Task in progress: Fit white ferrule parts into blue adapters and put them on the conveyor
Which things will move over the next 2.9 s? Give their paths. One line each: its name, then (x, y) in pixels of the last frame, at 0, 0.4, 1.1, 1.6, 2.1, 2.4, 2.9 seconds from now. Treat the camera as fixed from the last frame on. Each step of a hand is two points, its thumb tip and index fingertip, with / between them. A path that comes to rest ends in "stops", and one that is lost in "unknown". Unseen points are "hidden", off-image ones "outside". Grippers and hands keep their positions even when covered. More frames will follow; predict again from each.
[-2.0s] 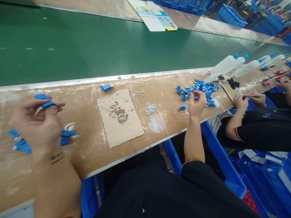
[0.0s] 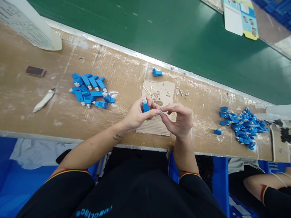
blue adapter with white tip: (145, 107) (147, 105) (145, 97) (139, 99) (158, 110) (160, 115) (160, 116)
small white ferrule: (161, 111) (160, 112) (163, 109) (165, 110) (175, 112) (169, 114) (166, 114)
left hand: (164, 113)/(148, 106) (161, 113)/(149, 106) (155, 95)/(148, 94) (149, 95)/(141, 95) (161, 113)/(158, 106) (163, 117)/(162, 112) (164, 121)/(162, 113)
right hand: (160, 114)/(168, 110) (162, 114)/(171, 114) (167, 111)/(165, 107) (168, 110)/(167, 106) (174, 114)/(189, 107) (167, 116)/(183, 110) (164, 116)/(180, 112)

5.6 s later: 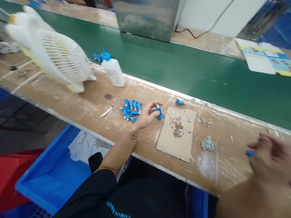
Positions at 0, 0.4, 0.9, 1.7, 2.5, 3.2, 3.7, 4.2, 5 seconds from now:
blue adapter with white tip: (159, 113) (162, 115) (161, 115) (170, 127) (164, 121) (168, 120) (177, 129) (170, 126) (165, 120)
small white ferrule: hidden hidden hidden (181, 131) (186, 130) (189, 130) (185, 129) stops
left hand: (160, 111)/(160, 105) (163, 114)/(164, 110) (161, 115)/(164, 111) (185, 132)/(177, 133) (168, 118)/(168, 117) (171, 119)/(169, 116) (181, 129)/(176, 124) (182, 128)/(170, 123) (166, 120)/(163, 114)

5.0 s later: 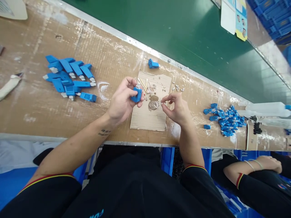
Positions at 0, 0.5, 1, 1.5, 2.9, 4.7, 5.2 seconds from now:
blue adapter with white tip: (137, 94) (138, 94) (153, 104) (153, 105) (206, 132) hidden hidden
bunch of blue adapters: outside outside outside outside (120, 7) (103, 82) (103, 82)
left hand: (138, 94)/(133, 85) (140, 94)/(137, 85) (157, 103)/(153, 96) (159, 105)/(154, 98) (141, 27)/(133, 3) unknown
right hand: (163, 104)/(165, 100) (164, 103)/(168, 98) (159, 107)/(175, 106) (156, 107)/(170, 105) (206, 133)/(207, 130) (221, 120)/(226, 117) (206, 107)/(205, 103)

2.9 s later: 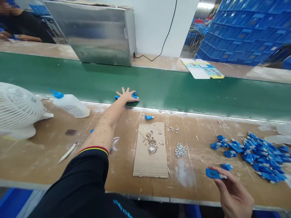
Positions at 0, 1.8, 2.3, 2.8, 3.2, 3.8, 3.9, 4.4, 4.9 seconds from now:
bunch of blue adapters: (128, 97) (115, 139) stops
blue adapter with white tip: hidden hidden hidden (131, 142) (135, 140) (136, 148) (135, 148) (136, 152) (134, 142)
small white ferrule: hidden hidden hidden hidden hidden (152, 150) (150, 152) (146, 153) (156, 148)
right hand: (212, 175)/(214, 171) (241, 153)/(248, 149) (214, 140)/(212, 136) (208, 137)/(207, 141) (187, 149)/(186, 149) (153, 151)/(154, 147) (149, 152)/(150, 148) (148, 154)/(149, 149) (159, 148)/(155, 141)

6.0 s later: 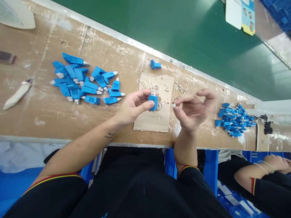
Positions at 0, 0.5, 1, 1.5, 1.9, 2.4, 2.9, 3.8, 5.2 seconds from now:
blue adapter with white tip: (153, 102) (158, 108) (158, 109) (157, 109) (156, 109) (160, 113) (157, 120) (157, 119) (139, 90)
small white ferrule: (174, 105) (168, 108) (163, 108) (162, 107) (161, 107) hidden hidden hidden (164, 105)
left hand: (158, 104)/(154, 98) (162, 111)/(159, 102) (164, 116)/(156, 104) (165, 117)/(157, 106) (165, 119)/(156, 108) (163, 118)/(151, 108) (165, 130)/(138, 115) (165, 126)/(138, 118) (142, 82)/(129, 93)
right hand: (173, 108)/(193, 95) (167, 110)/(183, 100) (161, 110)/(179, 102) (160, 110)/(172, 107) (158, 111)/(166, 111) (158, 123)/(158, 109) (158, 138)/(156, 117) (162, 123)/(178, 123) (166, 106)/(164, 101)

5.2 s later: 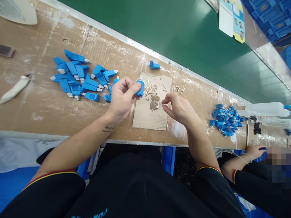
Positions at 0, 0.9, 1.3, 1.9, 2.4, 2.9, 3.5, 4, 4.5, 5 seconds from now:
blue adapter with white tip: (140, 88) (152, 98) (157, 106) (157, 107) stops
small white ferrule: (162, 104) (172, 105) (168, 104) (163, 104) (162, 105) (162, 104) (162, 104) (162, 105) (160, 107) hidden
left hand: (143, 80)/(129, 90) (155, 99)/(151, 88) (160, 107)/(157, 100) (161, 108)/(156, 103) (161, 108)/(156, 103) (161, 108)/(156, 103) (162, 112)/(156, 103) (162, 112)/(156, 103) (164, 116)/(156, 108) (162, 111)/(159, 105)
right hand: (165, 105)/(162, 99) (170, 105)/(191, 103) (167, 105)/(186, 106) (161, 107)/(180, 107) (159, 107)/(179, 107) (160, 107)/(178, 108) (161, 107)/(178, 107) (159, 109)/(175, 107) (158, 111)/(168, 115) (157, 113)/(161, 100)

